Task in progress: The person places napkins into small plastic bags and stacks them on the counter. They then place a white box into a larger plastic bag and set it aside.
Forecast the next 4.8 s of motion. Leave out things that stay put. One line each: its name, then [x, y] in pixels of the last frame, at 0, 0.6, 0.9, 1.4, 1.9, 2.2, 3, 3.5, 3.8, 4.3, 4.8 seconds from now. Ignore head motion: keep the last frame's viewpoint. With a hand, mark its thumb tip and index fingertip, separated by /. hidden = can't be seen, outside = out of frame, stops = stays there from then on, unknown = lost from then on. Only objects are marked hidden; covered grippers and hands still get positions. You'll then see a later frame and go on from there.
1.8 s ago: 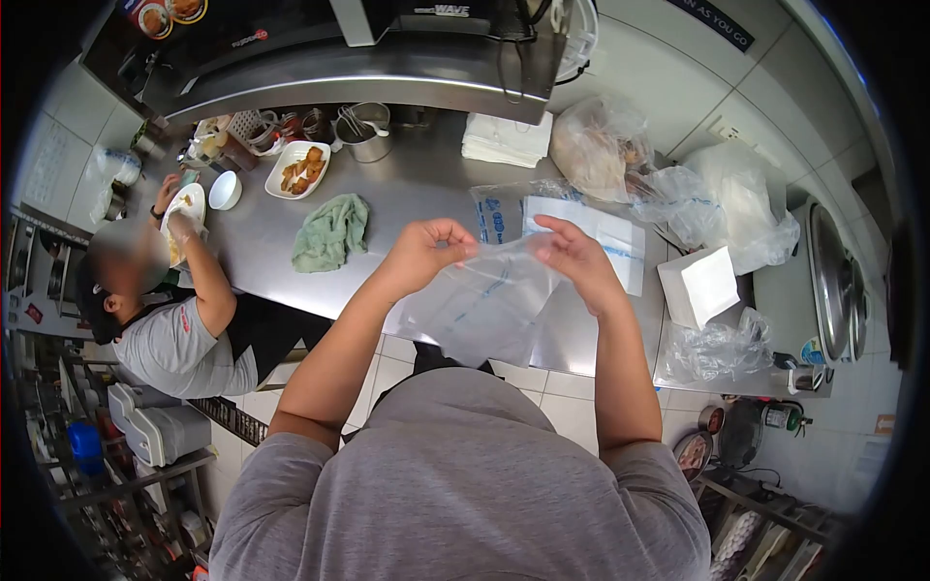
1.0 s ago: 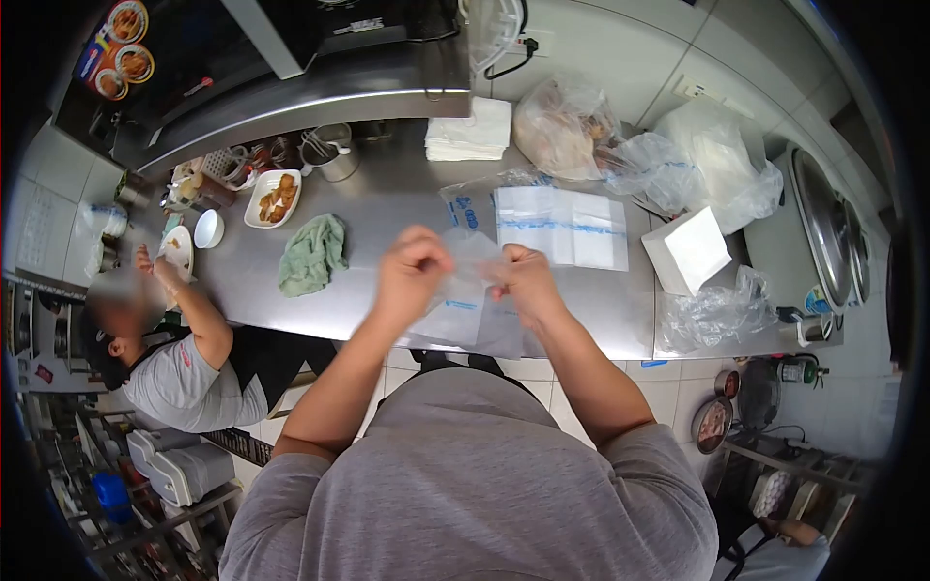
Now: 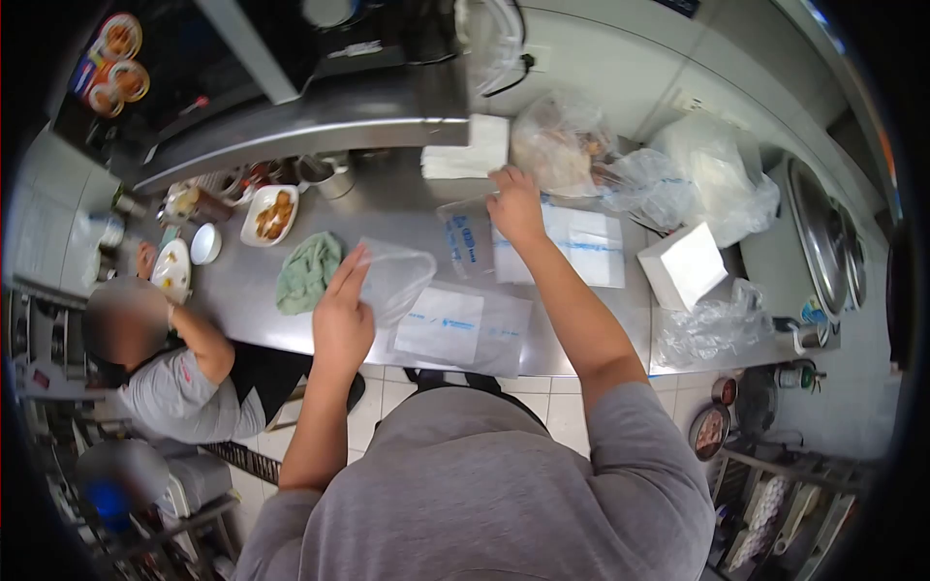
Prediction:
small clear plastic bag: [392, 279] [401, 272] [441, 274] [448, 277] [513, 284] [521, 299] [467, 325] [462, 324] [471, 323] [487, 326] [428, 267]
white paper napkin: hidden [698, 256] [714, 261] [482, 394] [509, 283] [500, 283] [457, 320] [451, 317] [465, 317] [482, 324] [394, 265]
left hand: [350, 304]/[364, 263] [355, 297]/[373, 253] [390, 292]/[417, 248] [401, 289]/[425, 248] [506, 332]/[542, 284] [527, 378]/[563, 346] [420, 304]/[429, 310] [407, 313]/[406, 295] [420, 325]/[426, 318] [434, 339]/[440, 308] [373, 302]/[361, 248]
right hand: [498, 198]/[500, 180] [672, 277]/[680, 276] [681, 271]/[679, 267] [501, 420]/[480, 397] [501, 312]/[492, 293] [479, 300]/[473, 289] [469, 323]/[466, 314] [462, 321]/[467, 307] [466, 330]/[478, 314] [503, 323]/[489, 308] [589, 288]/[584, 277]

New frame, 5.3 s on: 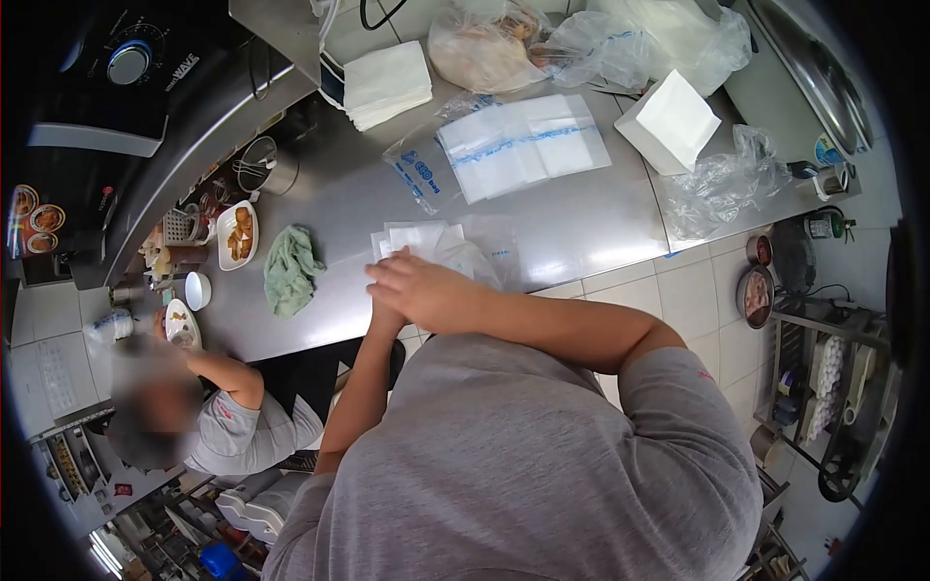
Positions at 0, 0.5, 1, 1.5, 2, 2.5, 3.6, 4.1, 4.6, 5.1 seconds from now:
small clear plastic bag: hidden hidden hidden hidden hidden [512, 141] [441, 257] [488, 115] [494, 157] [482, 142]
left hand: [413, 288]/[403, 255] [417, 285]/[397, 249] [438, 348]/[432, 265] outside [407, 272]/[409, 255] [421, 269]/[425, 251] [432, 219]/[420, 206] [409, 172]/[389, 156] [429, 173]/[424, 169] [438, 157]/[430, 130]
right hand: [399, 304]/[367, 287] [461, 267]/[461, 223] [647, 141]/[654, 125] [501, 164]/[509, 155] [460, 323]/[426, 312] [495, 165]/[500, 158] [464, 214]/[469, 216] [561, 104]/[554, 106] [575, 123]/[567, 126] [541, 116]/[536, 119]

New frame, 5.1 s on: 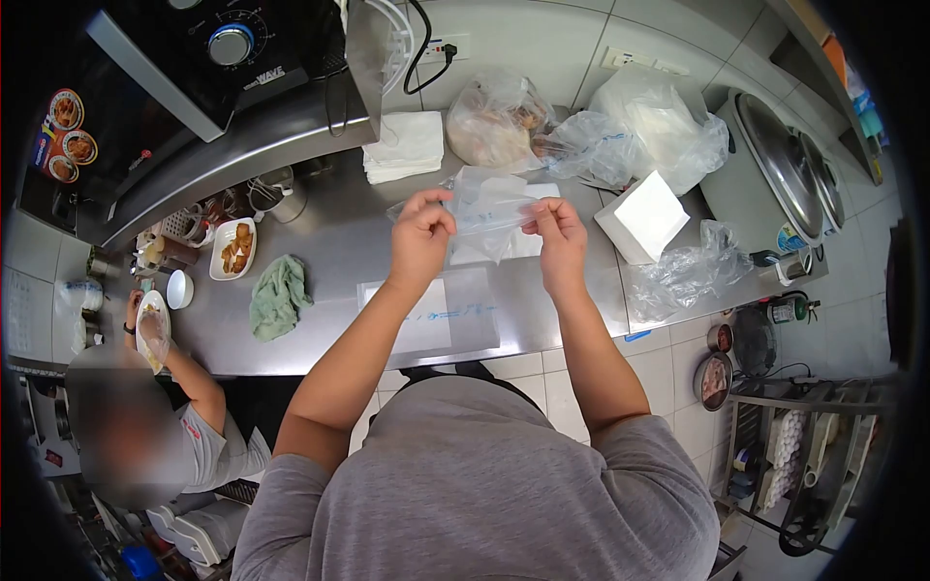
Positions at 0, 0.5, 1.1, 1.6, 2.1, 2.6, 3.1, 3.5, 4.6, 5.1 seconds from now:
small clear plastic bag: [487, 218] [420, 229] [440, 236] [455, 258] [490, 249] [462, 317] [446, 307] [439, 312] [422, 312] [421, 315]
small clear plastic bag: hidden [392, 202] [392, 202] [392, 202] [392, 202] [392, 202] [392, 202] [392, 202] [392, 202] [365, 218]
white paper napkin: [650, 212] [651, 207] [466, 315] [553, 211] [481, 236] [438, 317] [433, 313] [428, 317] [405, 313] [409, 318]
left hand: [447, 223]/[445, 198] [417, 239]/[427, 218] [419, 245]/[427, 202] [425, 251]/[433, 209] [499, 343]/[543, 293] [367, 269]/[385, 260] [387, 307]/[387, 301] [384, 315]/[384, 307] [384, 325]/[367, 294] [386, 281]/[376, 266]
right hand: [539, 204]/[534, 205] [627, 228]/[633, 223] [505, 334]/[496, 331] [542, 264]/[528, 212] [482, 246]/[473, 236] [479, 326]/[456, 315] [458, 311]/[449, 303] [470, 302]/[460, 300] [481, 262]/[483, 253] [387, 253]/[390, 250]

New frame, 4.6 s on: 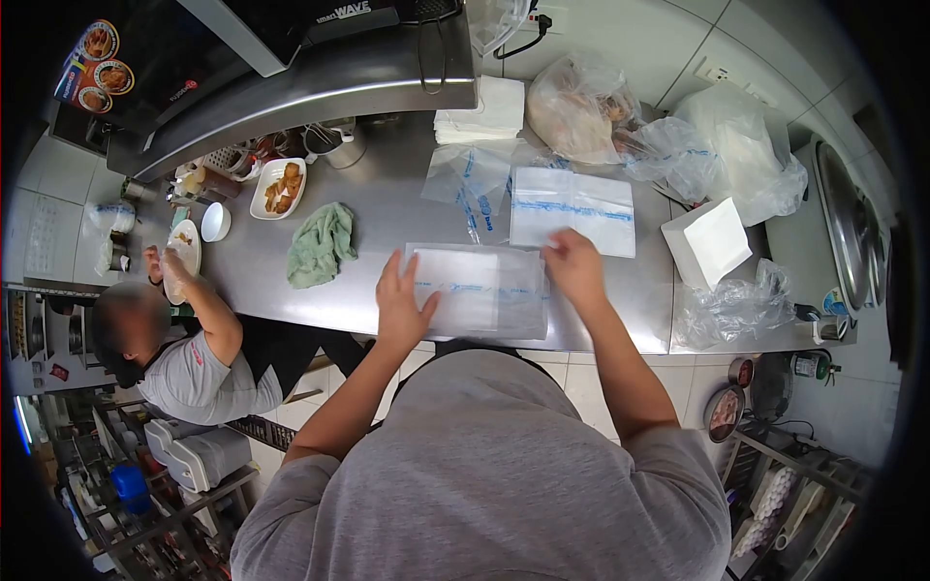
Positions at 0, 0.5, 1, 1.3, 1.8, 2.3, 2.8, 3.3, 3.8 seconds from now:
small clear plastic bag: [468, 174] [451, 190] [438, 279] [454, 284] [475, 296] [468, 287] [477, 292] [469, 282] [461, 272]
white paper napkin: hidden hidden hidden hidden [722, 247] [722, 238] [719, 238] [719, 239] [542, 315]
left hand: [431, 296]/[419, 262] [443, 252]/[433, 232] [410, 263]/[424, 238] [407, 278]/[416, 244] [460, 278]/[459, 244] [415, 277]/[437, 254] [424, 280]/[448, 256] unknown
right hand: [545, 252]/[550, 243] [450, 223]/[454, 221] [528, 228]/[493, 243] [509, 252]/[502, 257] [492, 272]/[511, 276] [688, 251]/[700, 247] [694, 249]/[697, 250] [693, 252]/[696, 251] [568, 276]/[556, 276]

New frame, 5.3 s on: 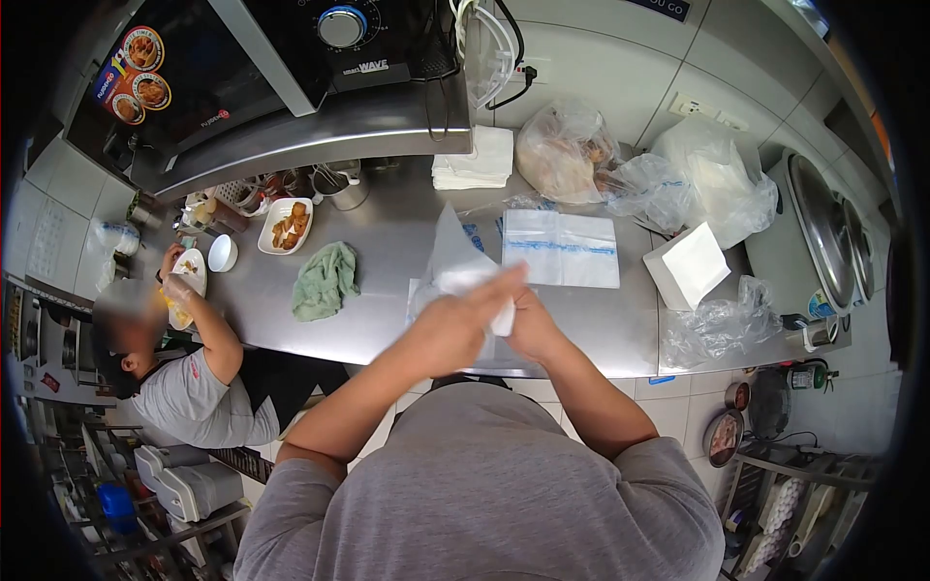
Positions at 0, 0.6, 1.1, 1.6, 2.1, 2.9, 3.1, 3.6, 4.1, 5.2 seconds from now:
small clear plastic bag: [459, 261] [497, 336] [476, 326] [471, 323] [470, 330] [468, 334] [469, 333] [474, 332] [475, 326] hidden
white paper napkin: [477, 288] [477, 332] [466, 323] [473, 322] [463, 324] [452, 333] [451, 335] [453, 330] [459, 318] hidden
stack of bagged napkins: [465, 320] [465, 320] [465, 320] [465, 320] [465, 320] [465, 320] [465, 320] [465, 320] [465, 320] [466, 358]
left hand: [471, 326]/[516, 278] [406, 266]/[412, 247] [430, 314]/[425, 297] [416, 325]/[412, 312] [413, 333]/[411, 321] [408, 339]/[406, 327] [408, 338]/[406, 327] [419, 339]/[411, 324] [419, 327]/[405, 303] [469, 334]/[476, 318]
right hand: [485, 295]/[472, 274] [503, 350]/[476, 323] [493, 329]/[492, 320] [502, 323]/[493, 315] [500, 320]/[494, 314] [486, 329]/[487, 323] [478, 332]/[482, 330] [506, 351]/[503, 338] [538, 313]/[543, 301] [489, 324]/[490, 283]

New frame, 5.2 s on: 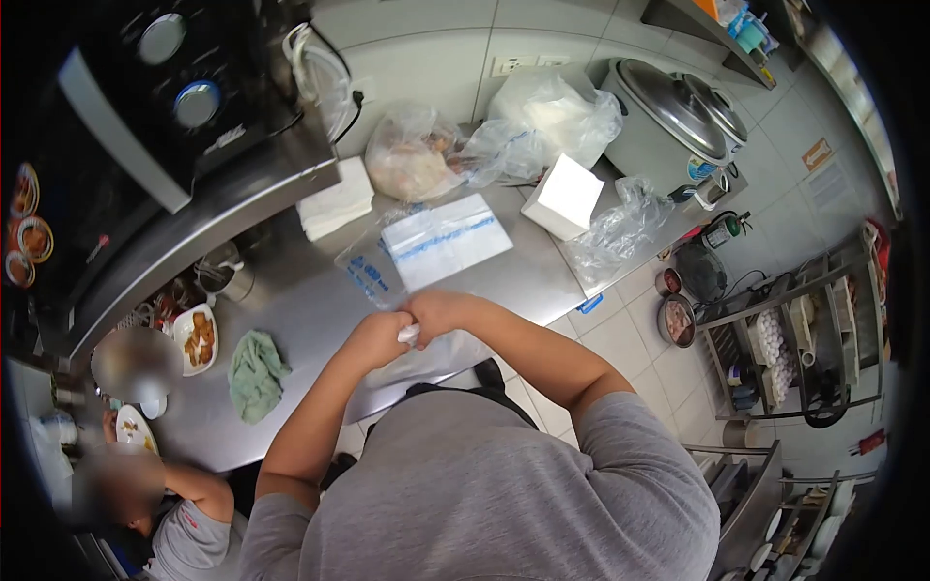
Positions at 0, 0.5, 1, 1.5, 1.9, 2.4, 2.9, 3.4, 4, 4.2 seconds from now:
stack of bagged napkins: [424, 349] [691, 88] [565, 70] [538, 89] hidden hidden hidden hidden hidden hidden
left hand: [407, 349]/[405, 333] [567, 107]/[563, 81] [543, 65]/[548, 64] [532, 42]/[540, 39] [685, 81]/[688, 79] [774, 165]/[781, 142] outside [301, 551]/[291, 526] [364, 362]/[361, 342] [406, 287]/[403, 266]
right hand: [419, 332]/[401, 296] [690, 97]/[696, 95] [584, 83]/[578, 68] [557, 96]/[553, 98] [571, 73]/[562, 60] [528, 165]/[515, 157] [311, 343]/[299, 338] [251, 383]/[245, 369] [471, 248]/[475, 227] [452, 242]/[454, 218]

